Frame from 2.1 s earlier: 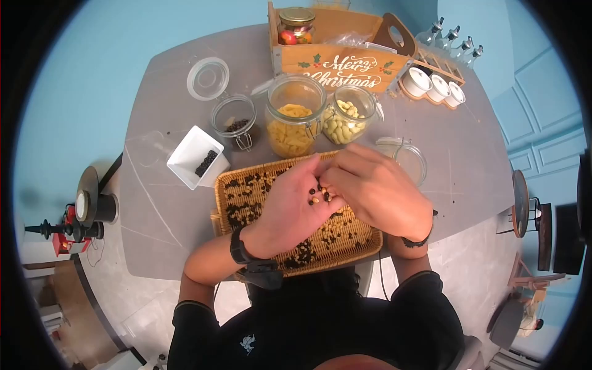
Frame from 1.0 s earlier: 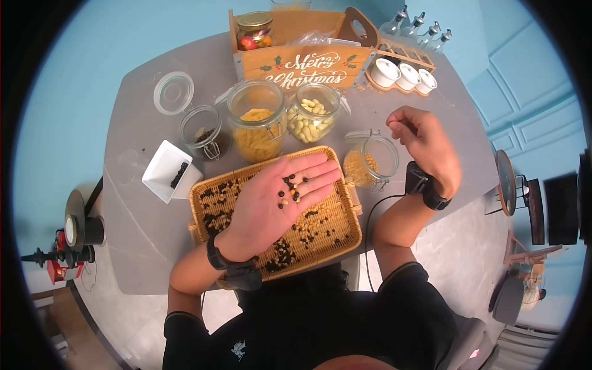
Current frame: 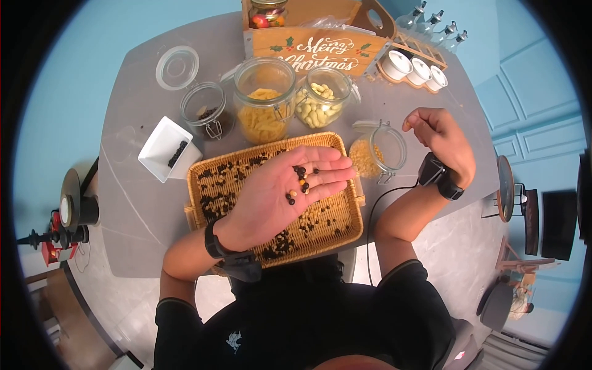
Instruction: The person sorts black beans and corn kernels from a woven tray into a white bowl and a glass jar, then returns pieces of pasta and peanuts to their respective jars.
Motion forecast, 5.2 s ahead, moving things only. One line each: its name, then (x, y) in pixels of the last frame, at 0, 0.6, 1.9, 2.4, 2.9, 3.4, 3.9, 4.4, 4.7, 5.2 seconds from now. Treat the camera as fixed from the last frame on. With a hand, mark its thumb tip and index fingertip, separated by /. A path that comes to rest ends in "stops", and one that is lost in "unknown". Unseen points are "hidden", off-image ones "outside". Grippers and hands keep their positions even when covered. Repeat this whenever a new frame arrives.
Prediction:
handful of black beans and corn kernels: (301, 183) (300, 183) (291, 186) (290, 188) (296, 180) stops
left hand: (297, 150)/(335, 156) (298, 149)/(335, 160) (289, 152)/(322, 146) (277, 138)/(328, 145) (276, 132)/(332, 145) (272, 132)/(328, 141) (277, 134)/(331, 145) (279, 136)/(334, 140) (277, 133)/(331, 137) (276, 133)/(328, 140)
right hand: (412, 118)/(409, 132) (410, 126)/(415, 130) (320, 192)/(304, 179) (310, 195)/(310, 183) (320, 171)/(321, 157) (312, 185)/(304, 171) (340, 164)/(338, 152) (412, 133)/(414, 130) (415, 136)/(415, 118) (332, 183)/(318, 167)

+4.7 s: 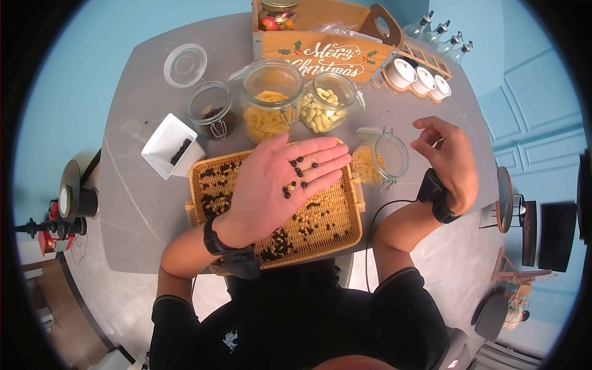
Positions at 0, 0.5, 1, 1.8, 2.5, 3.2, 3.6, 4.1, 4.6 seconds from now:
handful of black beans and corn kernels: (298, 176) (298, 180) (290, 193) (285, 167) (175, 143) hidden hidden hidden hidden
left hand: (283, 135)/(335, 143) (282, 136)/(332, 145) (283, 143)/(333, 153) (288, 144)/(317, 124) (141, 106)/(149, 93) (104, 78)/(119, 118) (122, 73)/(125, 116) (124, 73)/(125, 113) (128, 78)/(140, 109)
right hand: (417, 144)/(418, 127) (334, 187)/(322, 171) (319, 197)/(301, 180) (419, 139)/(419, 118) (393, 156)/(399, 125) (360, 170)/(364, 132) (359, 171)/(362, 133) (357, 175)/(362, 136) (356, 176)/(362, 137)

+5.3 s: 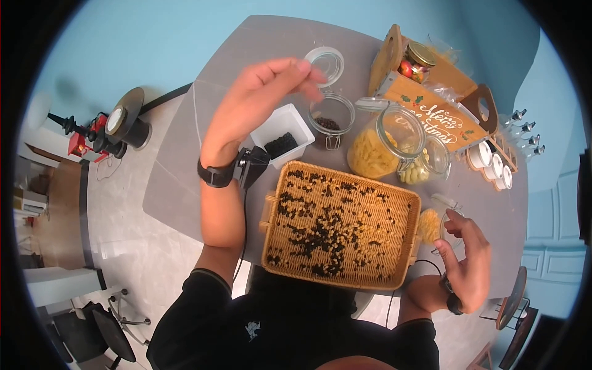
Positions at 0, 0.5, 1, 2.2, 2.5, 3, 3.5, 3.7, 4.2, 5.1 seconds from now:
left hand: (303, 65)/(319, 83) (306, 66)/(327, 71) (353, 104)/(381, 119) unknown
right hand: (436, 243)/(450, 216) (414, 244)/(425, 213) (335, 273)/(319, 217) (333, 255)/(321, 210) (338, 242)/(331, 213) (321, 207)/(319, 194) (318, 209)/(308, 197) (320, 209)/(308, 198) (324, 209)/(316, 197) (331, 217)/(321, 208)

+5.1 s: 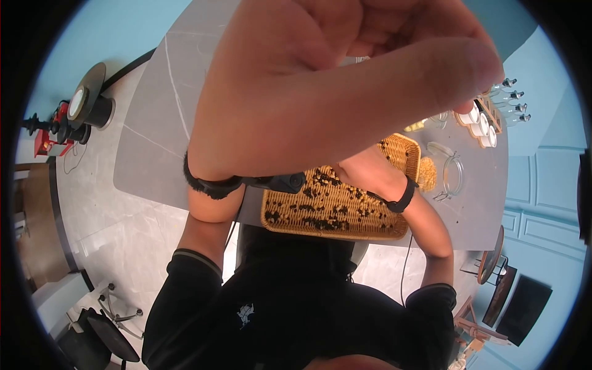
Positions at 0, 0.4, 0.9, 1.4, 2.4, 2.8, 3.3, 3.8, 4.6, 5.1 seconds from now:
right hand: (337, 162)/(326, 153) (317, 166)/(313, 150) (316, 166)/(314, 154) (312, 168)/(316, 161) (343, 144)/(333, 135) (392, 81)/(397, 65) (379, 91)/(379, 75) (366, 210)/(348, 148) (355, 179)/(355, 174) (411, 164)/(411, 160)

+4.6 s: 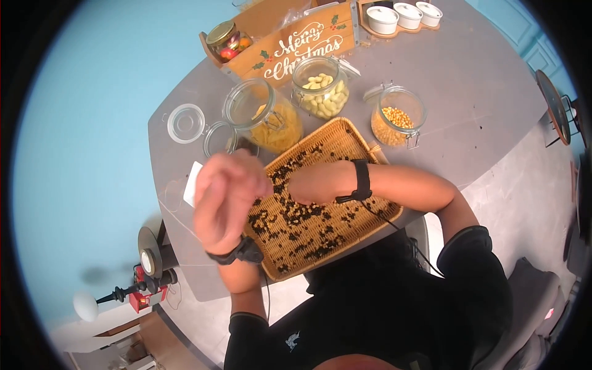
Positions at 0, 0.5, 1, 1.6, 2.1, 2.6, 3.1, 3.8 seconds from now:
left hand: (209, 176)/(236, 168) (260, 151)/(281, 141) (296, 174)/(306, 159) (267, 169)/(291, 158) (268, 167)/(292, 153) (264, 166)/(285, 158) (240, 167)/(288, 147) (248, 169)/(286, 157)
right hand: (319, 199)/(314, 197) (300, 176)/(296, 173) (302, 186)/(280, 188) (304, 173)/(262, 179) (296, 185)/(273, 179) (295, 177)/(276, 173) (283, 205)/(265, 194) (284, 200)/(273, 191)

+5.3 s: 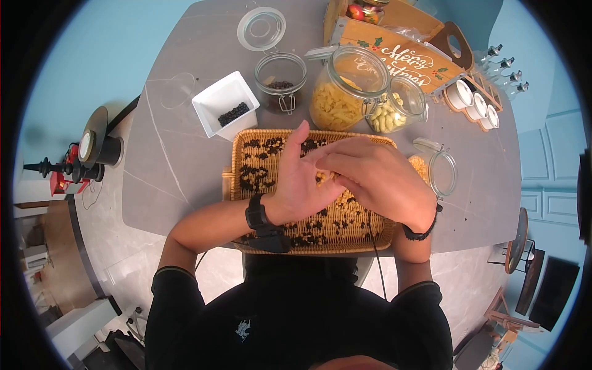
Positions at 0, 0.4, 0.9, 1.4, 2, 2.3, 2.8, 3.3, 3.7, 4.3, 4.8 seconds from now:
handful of black beans and corn kernels: (327, 177) (325, 178) (331, 175) (336, 172) (339, 172) hidden hidden hidden hidden hidden (343, 174)
pinch of yellow corn kernels: hidden hidden hidden (324, 180) (325, 179) hidden hidden hidden hidden hidden (488, 174)
left hand: (302, 119)/(364, 139) (302, 123)/(360, 142) (303, 121)/(372, 144) (299, 122)/(367, 143) (302, 122)/(365, 142) (299, 120)/(368, 142) (298, 120)/(365, 141) (297, 120)/(364, 144) (304, 126)/(362, 147) (303, 125)/(365, 146) (313, 124)/(364, 153)
right hand: (344, 180)/(325, 163) (342, 180)/(322, 163) (332, 190)/(322, 179) (366, 177)/(356, 164) (359, 181)/(347, 161) (330, 192)/(319, 174) (323, 193)/(319, 183) (317, 190)/(313, 177) (318, 190)/(316, 178) (323, 188)/(319, 176) (486, 178)/(489, 174)

